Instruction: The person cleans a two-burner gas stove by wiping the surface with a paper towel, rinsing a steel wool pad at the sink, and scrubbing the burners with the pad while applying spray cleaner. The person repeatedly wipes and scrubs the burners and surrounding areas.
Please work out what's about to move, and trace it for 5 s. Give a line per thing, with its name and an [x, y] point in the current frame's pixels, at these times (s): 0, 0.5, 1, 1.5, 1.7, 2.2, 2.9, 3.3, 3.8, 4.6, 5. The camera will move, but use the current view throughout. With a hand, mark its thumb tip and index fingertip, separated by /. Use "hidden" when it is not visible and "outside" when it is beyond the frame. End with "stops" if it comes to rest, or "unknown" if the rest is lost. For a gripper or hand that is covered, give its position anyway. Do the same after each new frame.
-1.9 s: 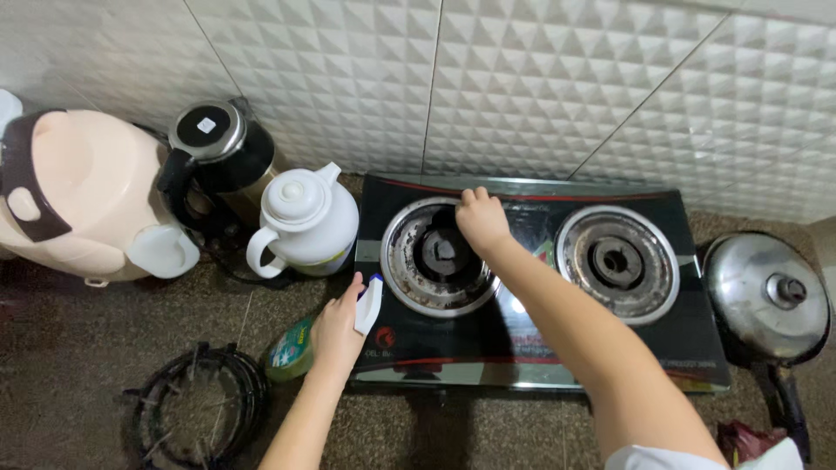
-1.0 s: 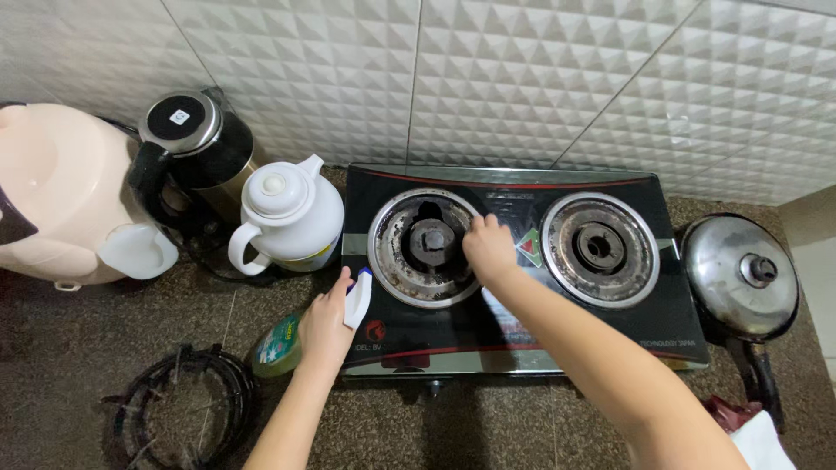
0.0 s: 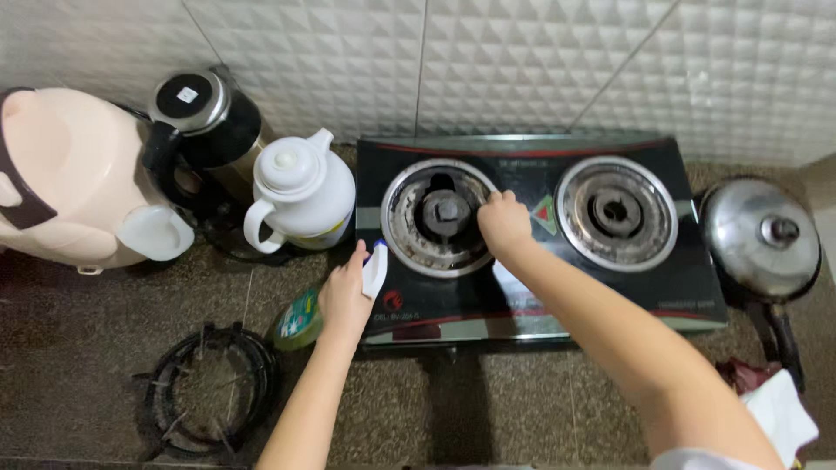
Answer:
spray bottle of green cleaner: [311, 312] [311, 320] [309, 314] [308, 312] [310, 310] [307, 317] [306, 318] [307, 327] [299, 326] stops
steel wool pad: hidden hidden hidden hidden hidden [406, 198] hidden hidden [407, 240] hidden hidden
right hand: [491, 226]/[492, 224] [492, 234]/[493, 230] [464, 265]/[463, 266] [394, 229]/[394, 226] [397, 203]/[396, 202] [396, 223]/[395, 222] [394, 206]/[393, 204] [398, 176]/[400, 178] [413, 258]/[416, 255] [458, 181]/[460, 181] [490, 238]/[489, 239]

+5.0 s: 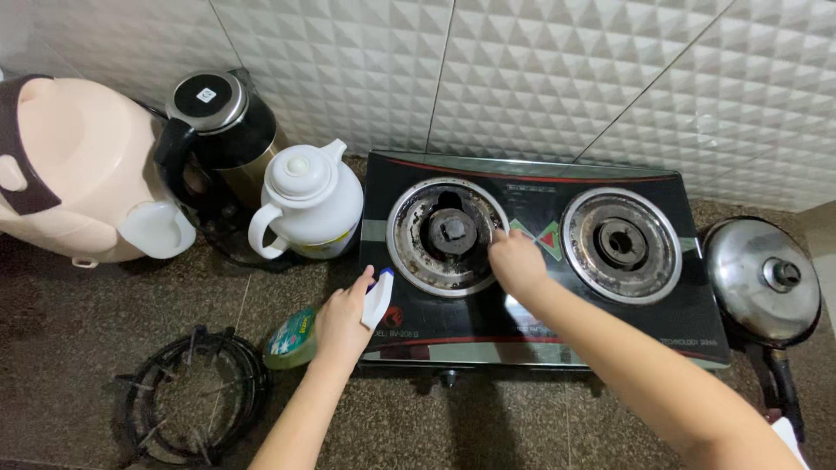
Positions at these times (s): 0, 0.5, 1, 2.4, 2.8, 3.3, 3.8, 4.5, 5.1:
steel wool pad: hidden [429, 274] [452, 276] [449, 280] [474, 279] [491, 255] hidden hidden hidden
right hand: [502, 257]/[501, 257] [441, 281]/[442, 278] [456, 286]/[456, 286] [445, 284]/[452, 281] [485, 294]/[466, 281] [501, 265]/[493, 258] [495, 268]/[489, 263] [503, 239]/[500, 235] [495, 253]/[494, 253]

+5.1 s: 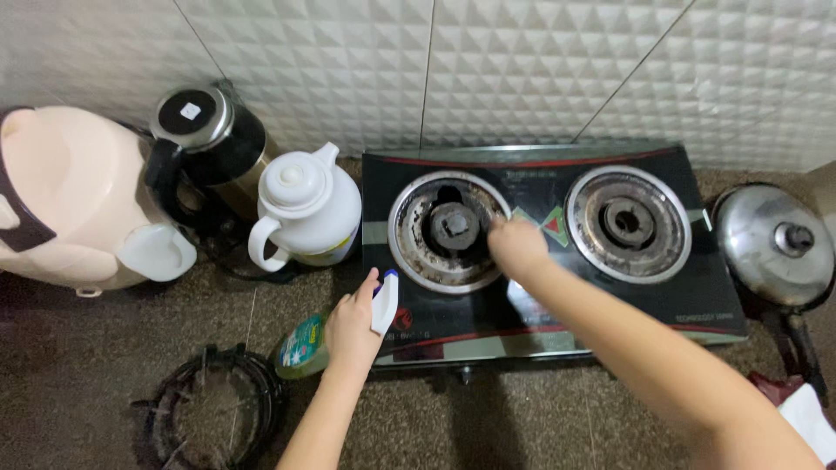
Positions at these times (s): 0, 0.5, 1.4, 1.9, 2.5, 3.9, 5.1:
steel wool pad: hidden hidden hidden hidden [419, 256] hidden [379, 379]
left hand: [376, 313]/[375, 268] [381, 316]/[376, 272] [380, 310]/[376, 273] [378, 313]/[376, 271] [380, 316]/[375, 272] [378, 320]/[377, 276] [291, 328]/[256, 298]
right hand: [499, 244]/[499, 244] [503, 223]/[503, 217] [500, 244]/[501, 242] [497, 212]/[499, 210] [429, 267]/[427, 267] [504, 250]/[506, 250] [384, 379]/[375, 351]

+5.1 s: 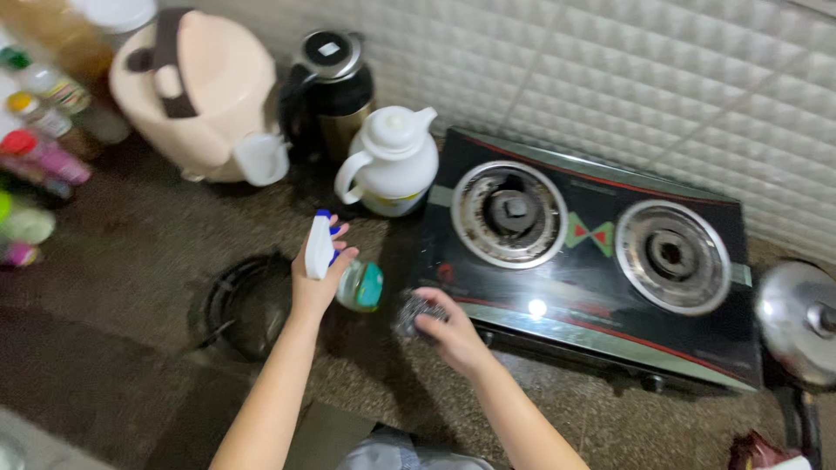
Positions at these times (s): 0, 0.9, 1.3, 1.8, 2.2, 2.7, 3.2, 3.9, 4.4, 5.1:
spray bottle of green cleaner: [346, 274] [325, 284] stops
steel wool pad: [418, 315] [409, 362] [409, 362] [409, 362] [409, 362] [409, 362] hidden hidden hidden hidden
white paper towel: outside outside outside [743, 462] [773, 460] [584, 360] [557, 240] [553, 219] [516, 260] [463, 217]
left hand: [355, 252]/[334, 219] [416, 343]/[394, 335] [629, 398]/[644, 385] [709, 444]/[729, 429] [695, 433]/[703, 410] [628, 387]/[623, 356] [476, 286]/[478, 267] [475, 281]/[452, 246] [477, 281]/[449, 245] [477, 279]/[445, 243]
right hand: [419, 320]/[416, 297] [487, 372]/[483, 358] outside outside outside [631, 376]/[627, 356] [576, 234]/[575, 223] [562, 230]/[563, 229] [524, 273]/[525, 265] [465, 224]/[468, 219]

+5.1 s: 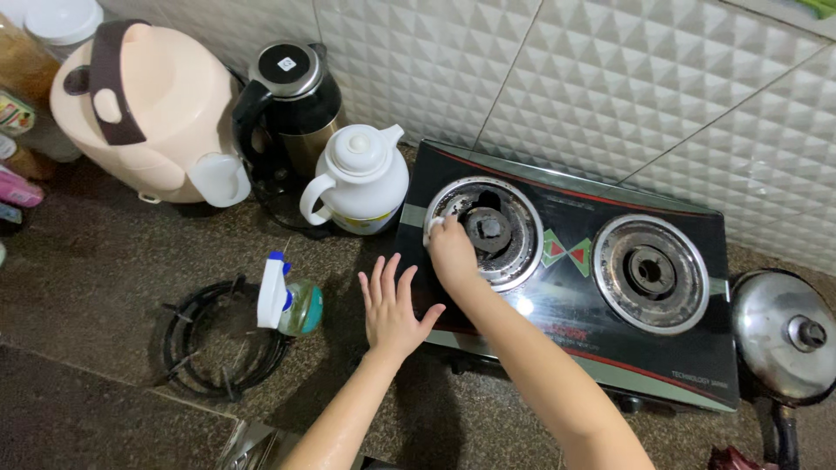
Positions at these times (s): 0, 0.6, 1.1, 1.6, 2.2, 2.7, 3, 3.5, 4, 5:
white paper towel: [435, 227] [459, 234] [448, 195] [449, 200] [439, 197] [447, 261] [496, 271] [514, 226] [446, 252] [245, 415]
left hand: [444, 303]/[411, 265] [442, 303]/[411, 267] [442, 303]/[412, 268] [443, 302]/[411, 268] [443, 302]/[410, 268] [442, 300]/[409, 268] [438, 302]/[409, 269] [441, 303]/[411, 271] [429, 305]/[410, 278] outside
right hand: [435, 240]/[438, 234] [469, 227]/[459, 225] [455, 188]/[448, 190] [461, 193]/[458, 187] [446, 214]/[442, 207] [468, 276]/[460, 271] [526, 273]/[511, 271] [537, 239]/[526, 232] [460, 274]/[458, 271] outside

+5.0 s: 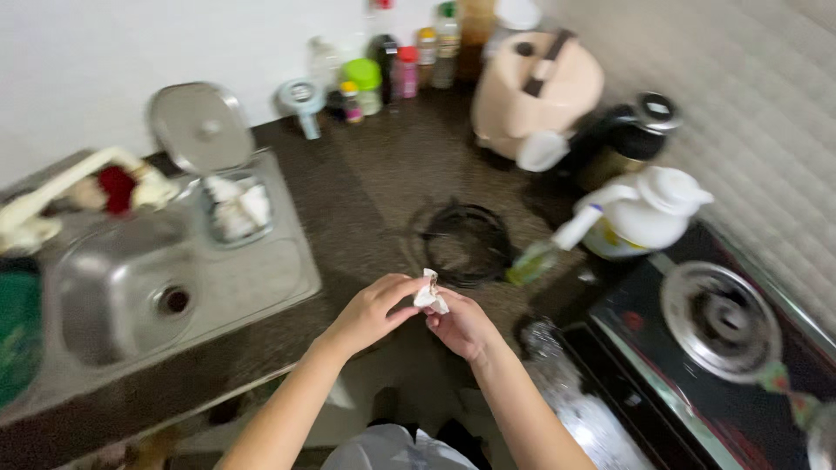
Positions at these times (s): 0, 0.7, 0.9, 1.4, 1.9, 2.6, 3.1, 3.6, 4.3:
steel wool pad: [539, 337] [539, 337] [527, 329] [542, 339] [670, 392] [764, 347] [759, 351] [755, 355] [750, 337]
white paper towel: [430, 294] [246, 204] [248, 200] [248, 200] hidden hidden hidden hidden hidden
left hand: [415, 313]/[425, 279] [284, 230]/[248, 203] [353, 224]/[341, 202] [489, 278]/[495, 264] [599, 306]/[604, 299] [644, 307]/[647, 284] [649, 313]/[645, 280] [648, 319]/[646, 278] [653, 325]/[649, 280]
right hand: [433, 294]/[424, 290] [459, 311]/[453, 306] [512, 334]/[530, 323] [551, 355]/[556, 340] [696, 405]/[693, 388] [759, 354]/[771, 348] [727, 374]/[729, 373] [765, 362]/[762, 361] [767, 344]/[764, 340]

